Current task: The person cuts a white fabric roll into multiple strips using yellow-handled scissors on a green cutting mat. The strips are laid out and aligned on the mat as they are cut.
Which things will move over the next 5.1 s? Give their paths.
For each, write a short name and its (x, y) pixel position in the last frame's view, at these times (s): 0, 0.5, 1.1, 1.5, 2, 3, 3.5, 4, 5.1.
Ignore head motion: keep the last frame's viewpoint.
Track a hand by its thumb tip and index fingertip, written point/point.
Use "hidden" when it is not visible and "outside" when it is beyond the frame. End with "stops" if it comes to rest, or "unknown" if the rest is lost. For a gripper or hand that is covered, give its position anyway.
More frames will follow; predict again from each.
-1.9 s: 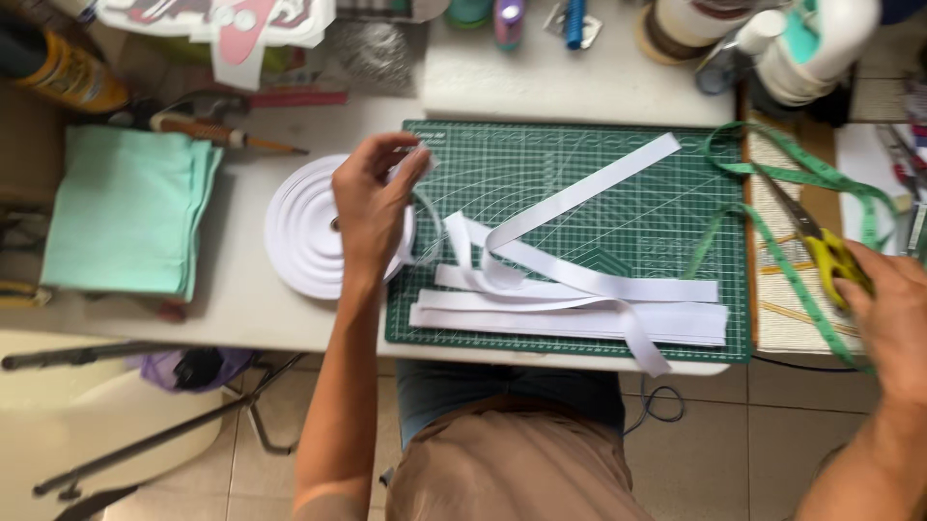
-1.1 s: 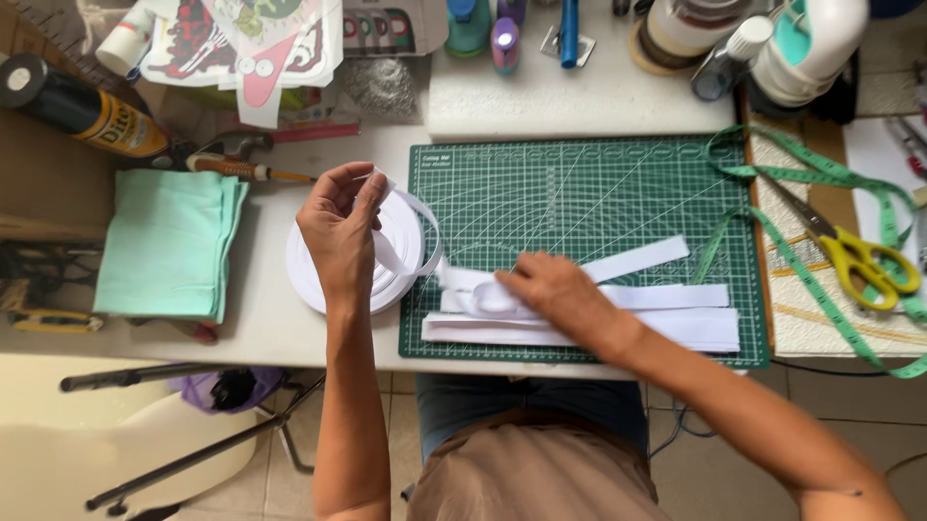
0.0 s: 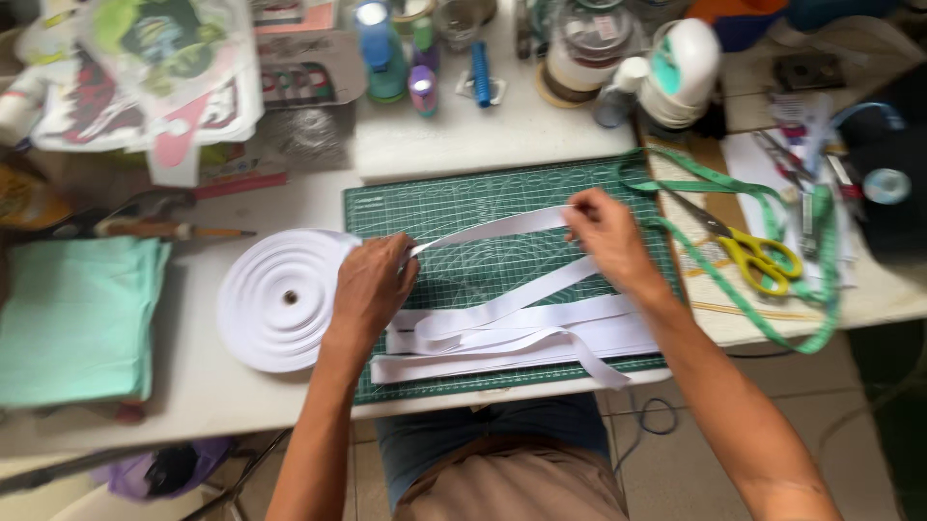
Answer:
white fabric ribbon roll: (291, 298) (282, 302) (254, 314) (262, 311) (271, 303) stops
left hand: (414, 256)/(409, 250) (363, 259)/(334, 210) (329, 240)/(326, 241) (333, 233)/(324, 235) (343, 212)/(340, 215) (346, 194)/(339, 193) stops
right hand: (567, 212)/(567, 212) (587, 190)/(586, 189) (603, 198)/(589, 202) (596, 206)/(598, 198) (579, 218)/(593, 183) (576, 220)/(589, 181) stops

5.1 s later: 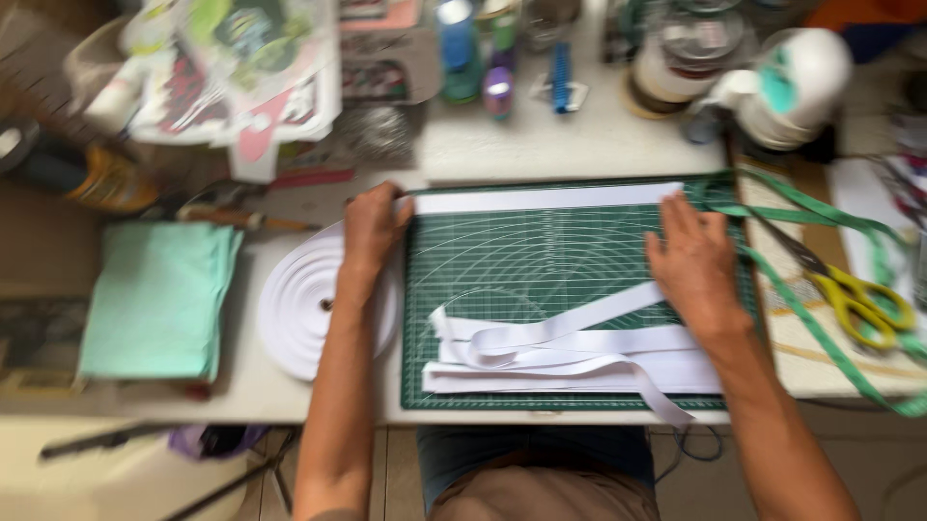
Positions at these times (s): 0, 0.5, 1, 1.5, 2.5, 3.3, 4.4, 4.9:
yellow-handled scissors: (837, 287) (837, 287) (834, 282) (702, 427) (572, 402) (577, 400) (830, 298) (877, 298)
left hand: (414, 197)/(402, 193) (443, 239)/(436, 235) (528, 298)/(534, 302) (504, 297)/(510, 298) (512, 313)/(513, 312) (514, 315)/(515, 316) (412, 203)/(413, 205) (499, 296)/(474, 288)
right hand: (647, 237)/(662, 199) (703, 248)/(711, 215) (851, 314)/(867, 285) (699, 456)/(658, 392) (562, 443)/(546, 392) (564, 442)/(557, 392) (831, 326)/(857, 296) (874, 303)/(898, 294)

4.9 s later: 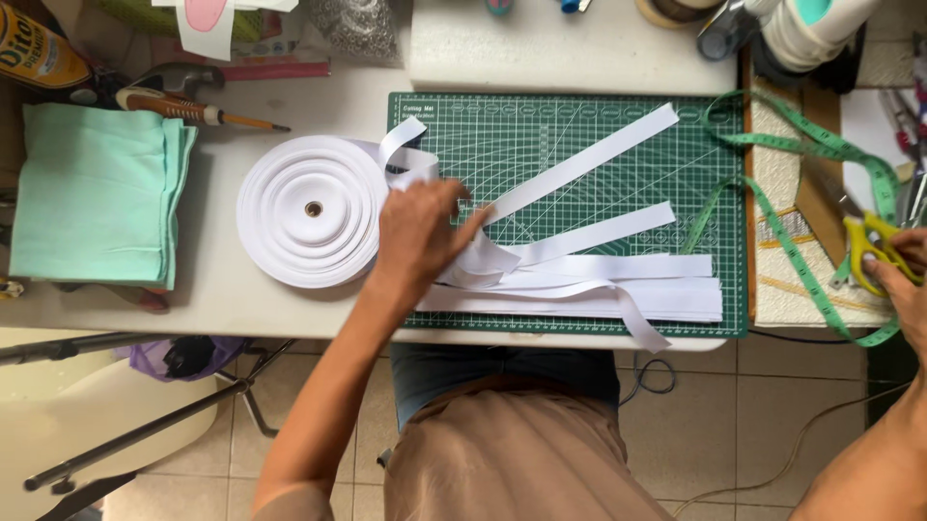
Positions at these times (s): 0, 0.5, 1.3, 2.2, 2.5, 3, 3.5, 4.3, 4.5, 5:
white fabric strip: (550, 179) (557, 192) (552, 230) (570, 222) (566, 223) (570, 233) (562, 236) (566, 254) stops
left hand: (488, 213)/(461, 204) (503, 224)/(507, 215) (467, 240)/(462, 231) (451, 232)/(451, 229) (452, 247)/(455, 238) (457, 250)/(455, 238) (649, 231)/(648, 180) (449, 245)/(439, 245) (446, 249)/(441, 248) (518, 278)/(520, 250)
right hand: (856, 242)/(881, 233) (642, 215)/(647, 164) (628, 245)/(626, 210) (683, 220)/(685, 206) (700, 203)/(695, 200) (703, 208)/(699, 197) (703, 217)/(698, 197) (712, 257)/(707, 242) (702, 256)/(699, 243) (634, 315)/(638, 297)

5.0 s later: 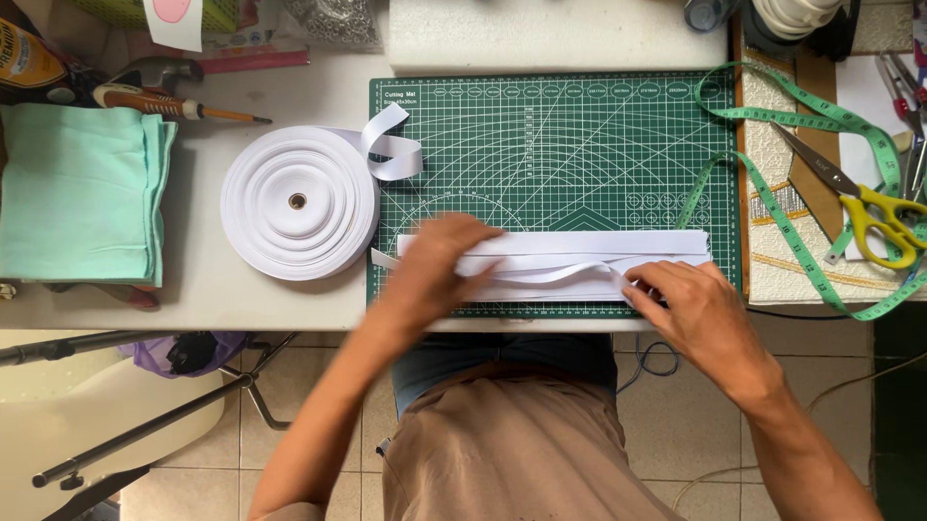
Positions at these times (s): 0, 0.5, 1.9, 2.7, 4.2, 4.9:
white fabric strip: (545, 274) (565, 264) (543, 263) (550, 273) stops
left hand: (502, 264)/(504, 235) (490, 279)/(484, 281) (457, 270)/(445, 253) (444, 246)/(438, 241) (421, 252)/(419, 236) (423, 253)/(424, 238)
right hand: (623, 297)/(627, 280) (704, 259)/(695, 253) (626, 263)/(631, 251) (666, 249)/(662, 241) (674, 245)/(679, 225) (686, 240)/(689, 227)

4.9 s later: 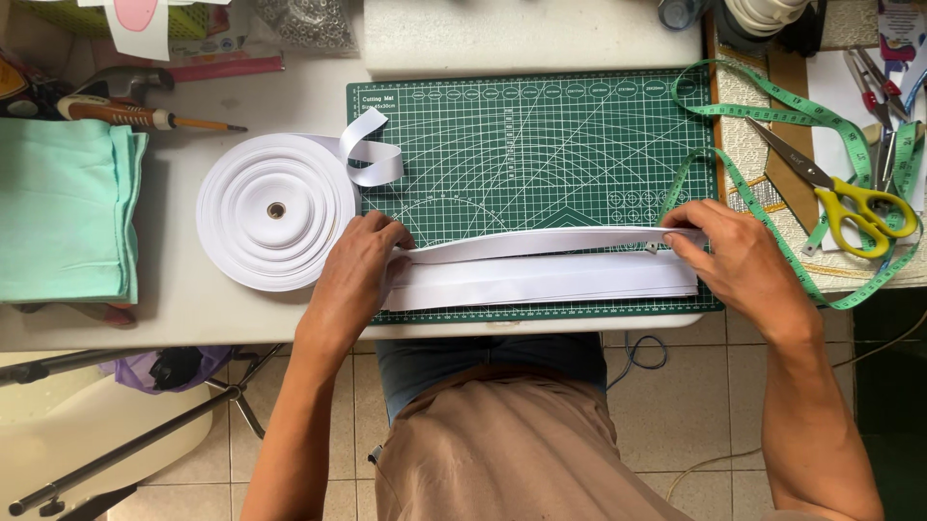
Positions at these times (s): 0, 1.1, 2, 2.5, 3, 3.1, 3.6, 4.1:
white fabric ribbon roll: (277, 211) (277, 211) (277, 211) (277, 211) (262, 223) (254, 229) (241, 213) (241, 213)
white fabric strip: (536, 243) (544, 268) stops
white fabric strip: (536, 239) (544, 266) stops
left hand: (407, 259)/(407, 244) (437, 280)/(421, 257) (397, 160)/(393, 137) (484, 258)/(475, 231) (355, 236)/(335, 171) (367, 234)/(336, 214) (443, 182)/(411, 136) (428, 151)/(398, 109)
right hand: (668, 237)/(670, 224) (648, 283)/(650, 243) (506, 215)/(493, 206) (466, 201)/(453, 202) (566, 150)/(563, 163) (588, 142)/(586, 153) (602, 162)/(628, 125) (582, 157)/(606, 110)

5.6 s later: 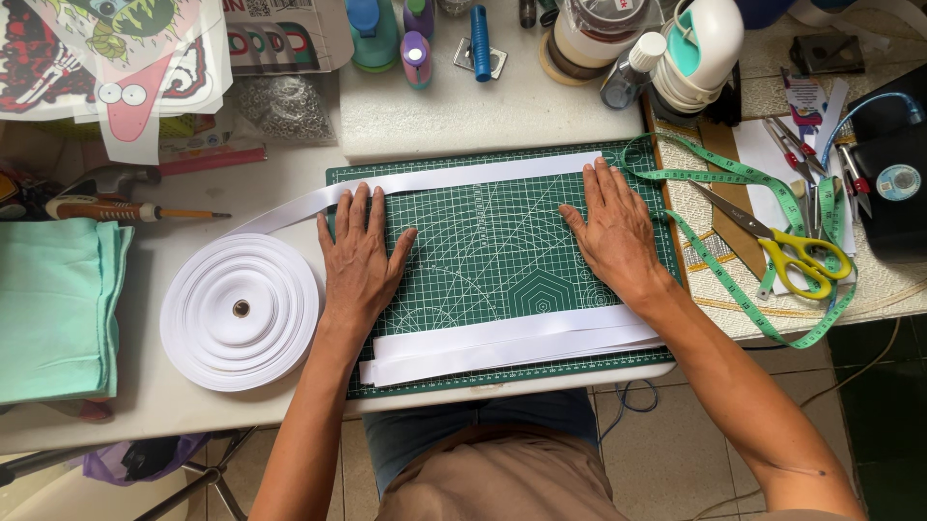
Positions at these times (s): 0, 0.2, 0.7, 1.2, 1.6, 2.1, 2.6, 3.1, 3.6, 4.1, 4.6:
left hand: (414, 232)/(377, 193) (418, 235)/(379, 191) (394, 224)/(347, 190) (376, 225)/(338, 187) (378, 224)/(338, 186) (335, 185)/(334, 171) (334, 182)/(316, 180) (337, 180)/(322, 176) (338, 181)/(324, 174) (333, 176)/(327, 174) (439, 266)/(438, 263)
right hand: (562, 209)/(589, 168) (562, 207)/(591, 166) (562, 207)/(589, 168) (560, 207)/(589, 167) (562, 208)/(590, 167) (562, 206)/(590, 166) (562, 207)/(590, 166) (567, 207)/(592, 166) (564, 205)/(590, 165) (564, 204)/(591, 165) (674, 249)/(672, 233)

